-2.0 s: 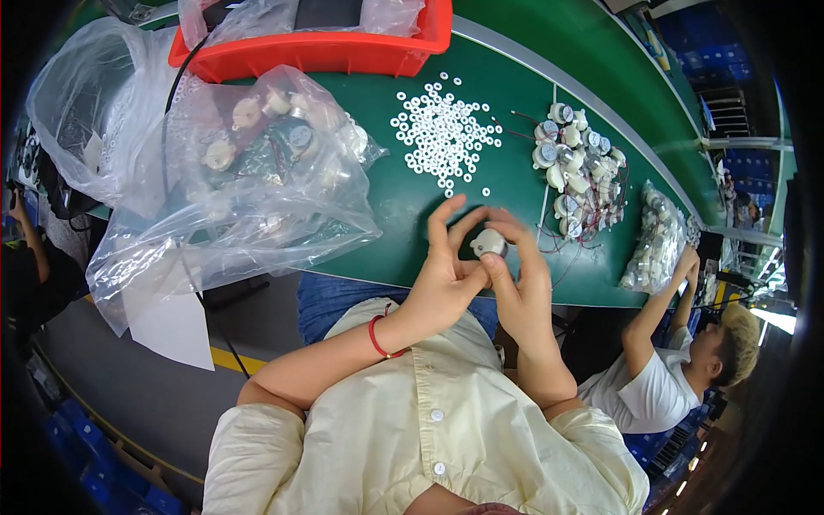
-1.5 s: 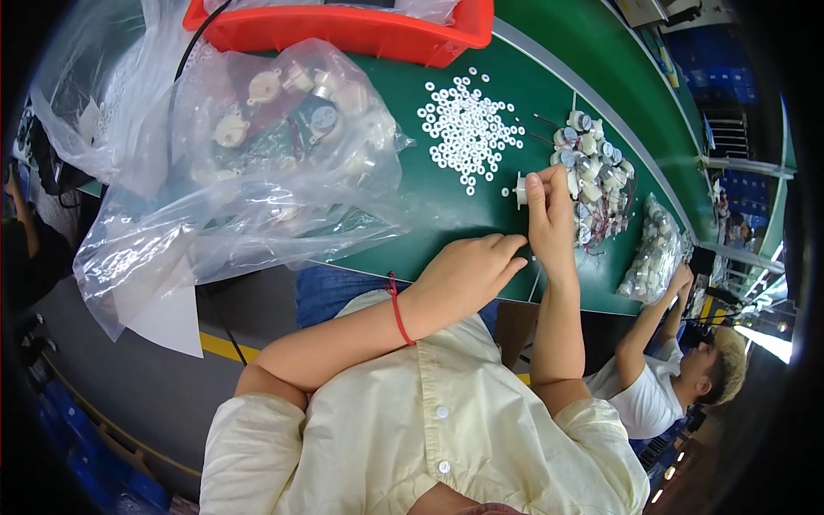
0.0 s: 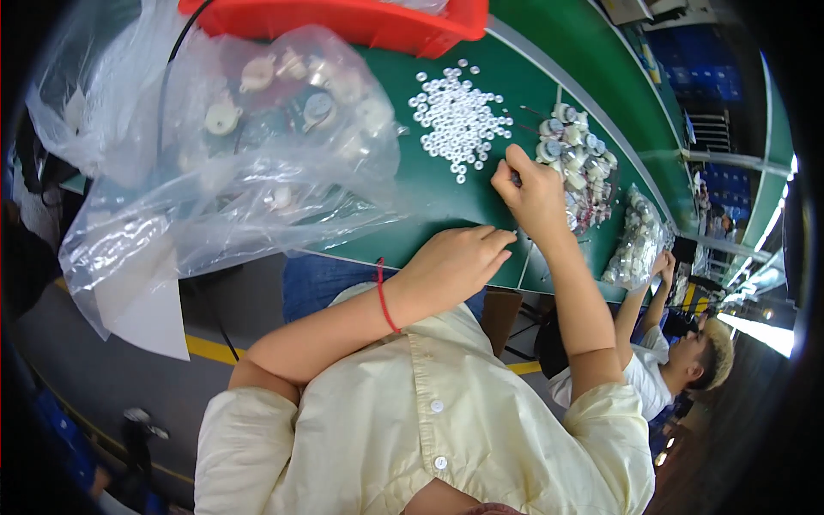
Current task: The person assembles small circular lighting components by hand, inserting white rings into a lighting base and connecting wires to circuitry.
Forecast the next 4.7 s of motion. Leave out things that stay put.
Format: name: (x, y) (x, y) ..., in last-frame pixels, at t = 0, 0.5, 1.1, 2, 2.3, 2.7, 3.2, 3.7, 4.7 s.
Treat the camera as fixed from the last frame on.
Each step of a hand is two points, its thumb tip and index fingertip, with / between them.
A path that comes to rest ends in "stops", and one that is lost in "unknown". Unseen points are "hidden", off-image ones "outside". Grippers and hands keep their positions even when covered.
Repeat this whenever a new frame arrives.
white round component with wires: hidden hidden hidden (373, 106) (570, 154) (497, 200) (496, 198) (495, 271) (508, 226)
white round component with wires: hidden hidden hidden (248, 223) (376, 241) (405, 249) (436, 258) (461, 266) hidden
clear plastic bag of components: (251, 154) (251, 154) (271, 128) (252, 138) stops
left hand: (502, 259)/(507, 244) (306, 268)/(310, 227) (238, 149)/(226, 129) (265, 220)/(295, 196) (422, 230)/(423, 225) (444, 202)/(443, 190) (440, 215)/(452, 189) (492, 260)/(506, 224) (505, 245)/(499, 255)
right hand: (499, 170)/(514, 175) (605, 163)/(612, 171) (347, 102)/(346, 83) (362, 131)/(379, 62) (583, 145)/(577, 140) (475, 181)/(479, 175) (469, 183)/(476, 180) (488, 275)/(497, 246) (507, 243)/(513, 208)

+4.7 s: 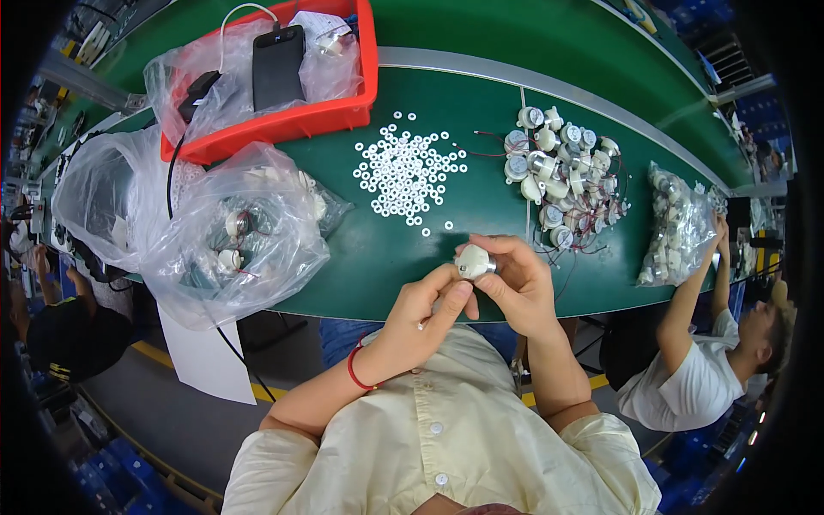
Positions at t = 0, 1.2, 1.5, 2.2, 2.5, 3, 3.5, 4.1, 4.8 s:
white round component with wires: (474, 263) (479, 208) (477, 211) (481, 207) (473, 209) (460, 213) hidden hidden hidden
white round component with wires: hidden hidden hidden hidden hidden hidden (444, 285) (457, 277) (474, 239)
left hand: (468, 284)/(476, 292) (476, 273)/(455, 286) (479, 273)/(457, 284) (483, 273)/(462, 282) (483, 274)/(463, 282) (481, 273)/(460, 281) (458, 303)/(463, 257) (473, 298)/(474, 240) (477, 305)/(474, 262)
right hand: (477, 280)/(473, 244) (473, 191)/(487, 200) (474, 194)/(483, 195) (476, 184)/(494, 199) (468, 185)/(490, 202) (457, 200)/(474, 210) (616, 148)/(618, 170) (503, 246)/(508, 227) (473, 219)/(477, 221)

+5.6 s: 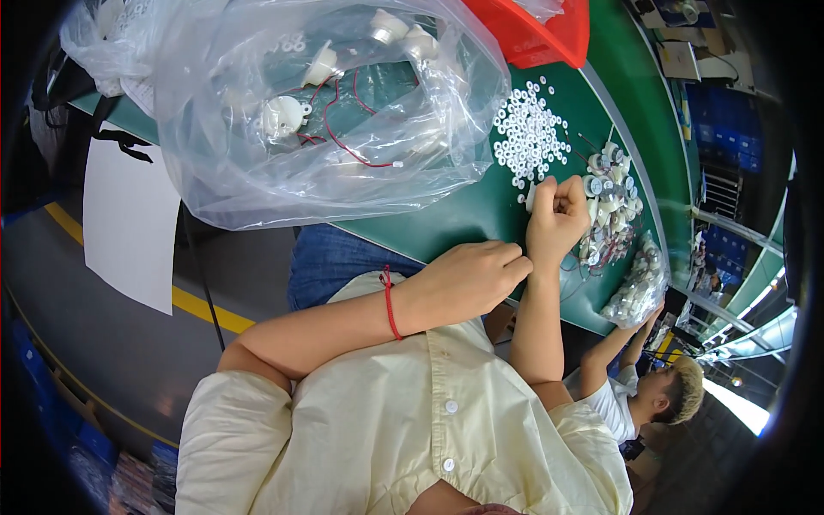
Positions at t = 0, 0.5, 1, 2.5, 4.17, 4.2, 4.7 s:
white round component with wires: (536, 200) (547, 201) (540, 196) (545, 215) (540, 285) (545, 278) hidden
left hand: (509, 278)/(518, 270) (511, 282)/(516, 274) (508, 280)/(514, 273) (514, 277)/(518, 269) (530, 292)/(515, 282) (531, 290)/(519, 279) (457, 240)/(464, 224)
right hand: (547, 176)/(553, 205) (543, 176)/(551, 198) (530, 174)/(538, 188) (543, 190)/(552, 213) (572, 264)/(563, 268) (574, 259)/(564, 264) (647, 206)/(636, 213)

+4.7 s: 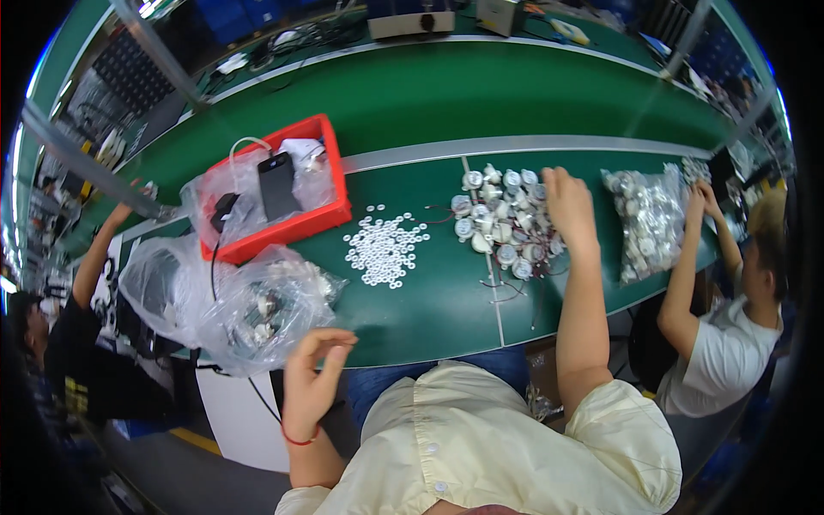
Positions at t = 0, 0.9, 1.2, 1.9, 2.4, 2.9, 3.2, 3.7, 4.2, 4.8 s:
white round component with wires: hidden hidden hidden (433, 189) (448, 302) (440, 291) (460, 293) (453, 345) (434, 331) (462, 293)
white round component with wires: hidden hidden (273, 295) (234, 383) hidden hidden hidden (402, 336) hidden hidden
clear plastic bag of components: (268, 309) (278, 300) (289, 300) (258, 311) stops
left hand: (341, 347)/(346, 337) (278, 312)/(260, 304) (278, 302)/(262, 285) (217, 362)/(248, 374) (394, 315)/(395, 307) (391, 309)/(389, 301) (393, 312)/(392, 303) (423, 324)/(436, 325) (406, 322)/(412, 345) (446, 333)/(448, 338)
right hand: (553, 168)/(559, 180) (288, 264)/(279, 257) (281, 285)/(270, 265) (454, 185)/(408, 174) (426, 298)/(431, 293) (418, 288)/(421, 283) (439, 279)/(448, 275) (453, 356)/(454, 319) (441, 341)/(431, 308) (461, 294)/(461, 275)

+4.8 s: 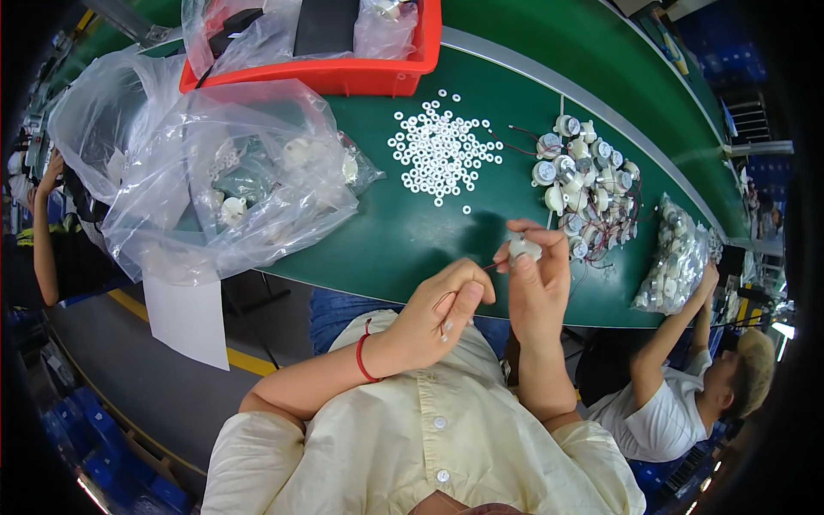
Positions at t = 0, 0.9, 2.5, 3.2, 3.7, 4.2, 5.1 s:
white round component with wires: (523, 251) (507, 218) (498, 201) (491, 206) (549, 180) hidden hidden
white round component with wires: hidden hidden hidden hidden (451, 270) (434, 263) (493, 208)
left hand: (489, 292)/(482, 297) (483, 298)/(481, 290) (483, 293)/(481, 290) (483, 295)/(481, 291) (476, 291)/(485, 229) (411, 233)/(467, 222) (480, 296)/(502, 264)
right hand: (523, 253)/(527, 228) (506, 209)/(517, 210) (490, 203)/(506, 191) (486, 220)/(498, 204) (557, 180)/(559, 176) (561, 205)/(585, 186) (501, 198)/(499, 199)

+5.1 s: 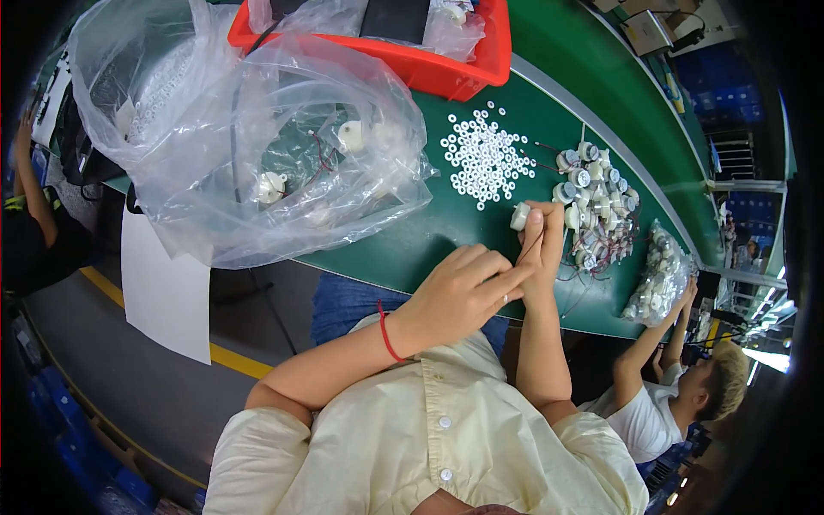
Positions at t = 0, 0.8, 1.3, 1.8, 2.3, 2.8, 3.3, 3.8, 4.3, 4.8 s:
white round component with wires: (523, 218) (512, 207) (507, 208) (505, 205) (500, 206) (496, 206) (526, 285) (500, 324) (603, 220) (632, 197)
left hand: (510, 297)/(538, 268) (503, 281)/(525, 255) (504, 286)/(520, 262) (505, 285)/(521, 259) (501, 274)/(510, 262) (491, 273)/(506, 263) (508, 292)/(517, 263) (483, 333)/(494, 302) (480, 273)/(495, 258) (350, 211)/(368, 200)
right hand: (532, 209)/(527, 210) (526, 196)/(521, 199) (504, 213)/(511, 199) (507, 212)/(510, 200) (503, 229)/(495, 213) (498, 227)/(504, 210) (529, 299)/(542, 270) (496, 347)/(510, 322) (596, 235)/(609, 227) (627, 239)/(635, 212)

